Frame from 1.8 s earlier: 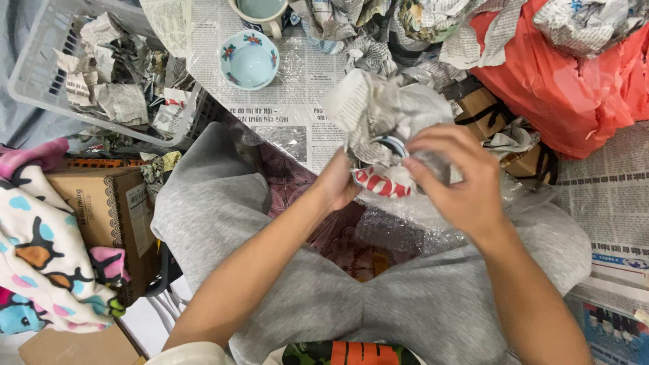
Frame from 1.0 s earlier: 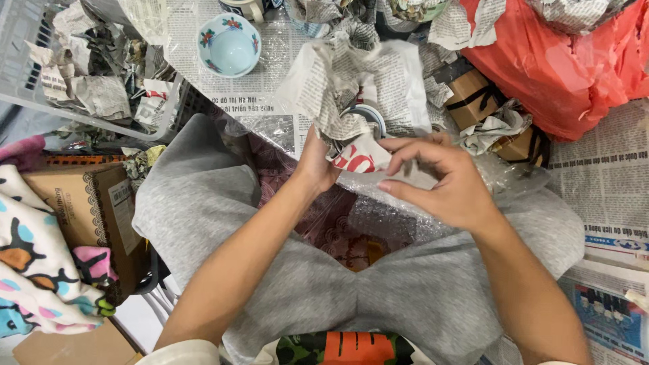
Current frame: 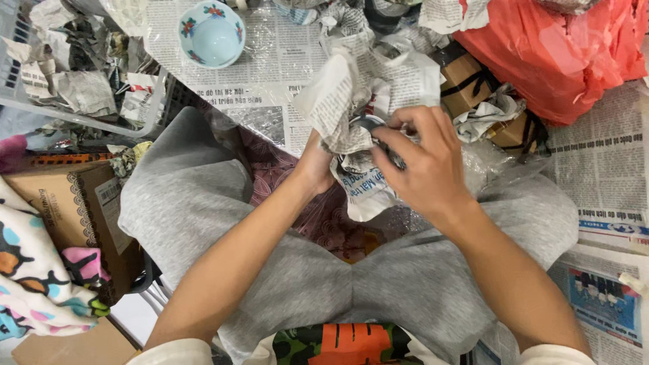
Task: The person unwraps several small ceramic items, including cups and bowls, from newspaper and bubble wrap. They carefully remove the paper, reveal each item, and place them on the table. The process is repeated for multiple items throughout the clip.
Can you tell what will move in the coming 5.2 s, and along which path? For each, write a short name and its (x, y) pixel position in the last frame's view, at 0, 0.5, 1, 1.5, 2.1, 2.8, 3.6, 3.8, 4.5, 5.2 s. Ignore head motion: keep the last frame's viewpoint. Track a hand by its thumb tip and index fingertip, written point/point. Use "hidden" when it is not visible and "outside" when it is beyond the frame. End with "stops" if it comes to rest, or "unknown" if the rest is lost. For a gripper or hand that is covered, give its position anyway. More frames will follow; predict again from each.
blue-striped ceramic cup: (375, 136) (378, 154) (363, 157) (388, 139) (372, 167) (271, 25) (208, 26) (216, 29) stops
newspaper sheet with red and blue print: (365, 106) (372, 124) (351, 128) (370, 132) (373, 140) (352, 176) (330, 201) (343, 176) (378, 123) (378, 172)
left hand: (343, 116)/(359, 111) (346, 127)/(359, 116) (335, 111)/(363, 112) (344, 110)/(371, 119) (359, 155)/(351, 108) (333, 149)/(330, 120) (327, 149)/(327, 134) (327, 137)/(329, 119) (352, 131)/(349, 89) (338, 143)/(343, 141)
right hand: (374, 150)/(380, 130) (339, 228)/(343, 219) (392, 163)/(385, 149) (405, 145)/(402, 124) (385, 158)/(390, 147) (287, 21)/(284, 10) (217, 13)/(238, 6) (265, 8)/(282, 13) (384, 161)/(416, 94) (421, 148)/(415, 145)

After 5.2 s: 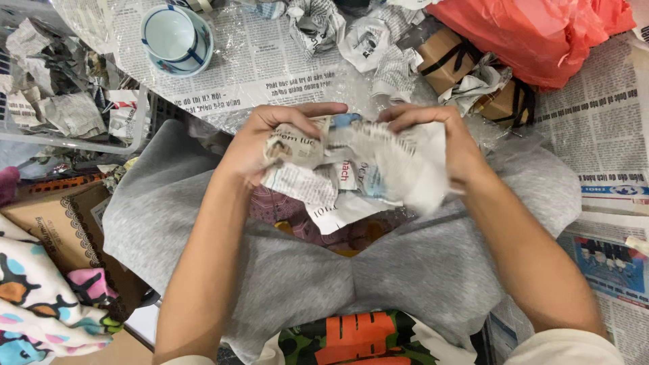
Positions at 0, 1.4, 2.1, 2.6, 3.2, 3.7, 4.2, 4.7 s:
newspaper sheet with red and blue print: (355, 162) (360, 140) (362, 147) (468, 83) (412, 90) (400, 73) (401, 98) (395, 118)
left hand: (310, 138)/(313, 135) (351, 166)/(349, 104) (351, 161)/(349, 138) (352, 141)/(350, 138) (350, 172)/(352, 144) (354, 164)/(354, 161) (350, 165)/(353, 155) (342, 166)/(347, 157)
right hand: (398, 131)/(392, 129) (340, 179)/(358, 94) (370, 159)/(364, 124) (491, 94)/(481, 62) (405, 127)/(411, 75) (423, 110)/(422, 87) (384, 107)/(414, 62) (389, 72)/(383, 34)

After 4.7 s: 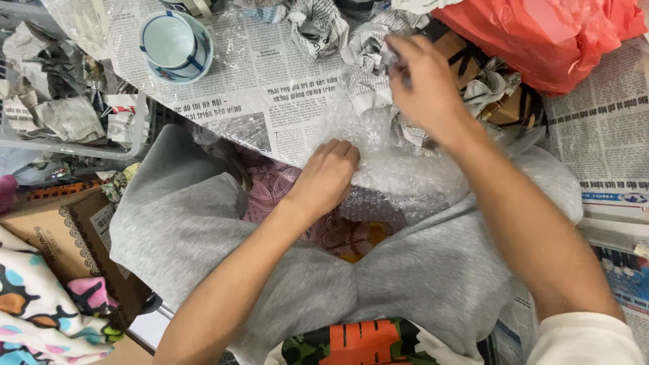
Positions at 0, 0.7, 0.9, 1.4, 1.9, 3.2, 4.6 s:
newspaper wrapping with small blue patch: (371, 51) (369, 58) (373, 61) (401, 74) (352, 121) (356, 135) (349, 115)
left hand: (347, 172)/(352, 163) (352, 175)/(359, 155) (355, 141)/(357, 110) (346, 109)/(352, 80) (356, 142)/(354, 111) (356, 150)/(355, 128) (304, 100)/(338, 97)
right hand: (394, 78)/(388, 40) (380, 58)/(379, 37) (382, 72)/(379, 55) (398, 135)/(396, 120) (363, 173)/(353, 165) (410, 140)/(405, 137) (341, 185)/(336, 167)

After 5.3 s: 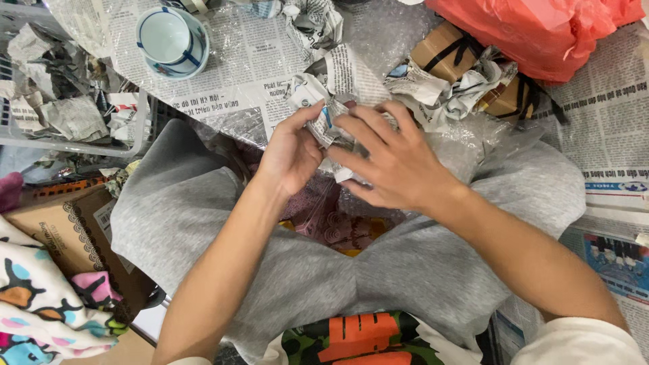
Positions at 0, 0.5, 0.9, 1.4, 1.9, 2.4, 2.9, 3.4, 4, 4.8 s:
small clear glass: hidden hidden hidden hidden (362, 128) (363, 118) (248, 13) outside (217, 18) (217, 18)
newspaper wrapping with small blue patch: (330, 106) (335, 111) (371, 92) (364, 112) (357, 107) (350, 120) (368, 157) (348, 156) (362, 153) (338, 161)
left hand: (314, 105)/(331, 99) (302, 105)/(325, 105) (314, 101)/(327, 97) (322, 104)/(338, 99) (332, 110)/(357, 111) (302, 99)/(327, 97) (320, 110)/(340, 108) (307, 116)/(325, 113) (315, 105)/(327, 97) (326, 127)/(325, 105)
right hand: (345, 180)/(336, 151) (368, 134)/(371, 119) (421, 84)/(453, 49) (392, 110)/(397, 101) (356, 134)/(358, 123) (351, 143)/(354, 132) (242, 38)/(249, 5) (205, 18)/outside (282, 65)/(286, 25) (380, 120)/(379, 86)

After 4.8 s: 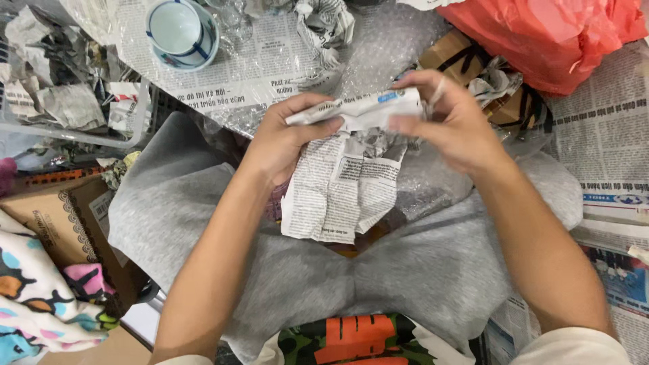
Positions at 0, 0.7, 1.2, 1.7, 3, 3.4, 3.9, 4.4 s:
newspaper wrapping with small blue patch: (347, 162) (369, 155) (371, 132) (369, 136) (363, 137) (359, 147) (333, 119) (334, 108)
left hand: (337, 127)/(337, 105) (328, 126)/(339, 98) (333, 133)/(337, 103) (335, 139)/(347, 116) (354, 155)/(360, 119) (359, 153)/(358, 129) (335, 125)/(329, 108) (336, 115)/(349, 104)
right hand: (392, 123)/(393, 89) (401, 146)/(401, 129) (404, 139)/(419, 47) (394, 162)/(383, 97) (367, 159)/(369, 116) (367, 163)/(366, 135) (362, 153)/(392, 90) (409, 129)/(403, 89)

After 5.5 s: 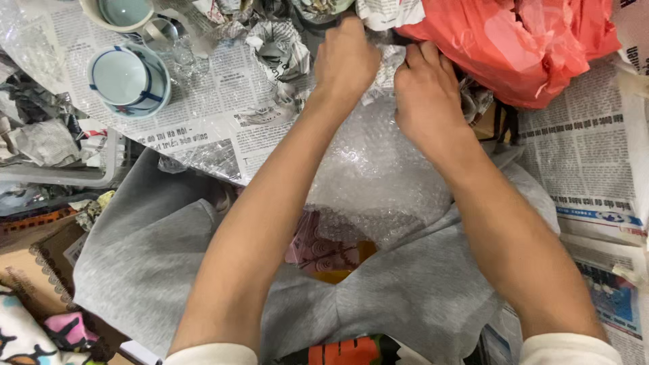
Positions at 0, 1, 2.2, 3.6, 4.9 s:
newspaper sheet with red and blue print: (388, 69) (382, 44) (340, 22) (364, 65) (364, 65)
newspaper wrapping with small blue patch: hidden hidden (324, 50) (322, 65) (322, 65)
round crumpled newspaper bundle: (278, 50) (278, 50) (271, 44) (339, 162) (325, 188)
left hand: (367, 47)/(354, 35) (363, 110)/(361, 71) (269, 91)/(271, 63) (322, 191)/(320, 173) (302, 198)/(301, 191)
right hand: (413, 95)/(406, 76) (387, 99)/(408, 45) (346, 57)/(344, 53) (361, 131)/(325, 143) (324, 148)/(299, 159)

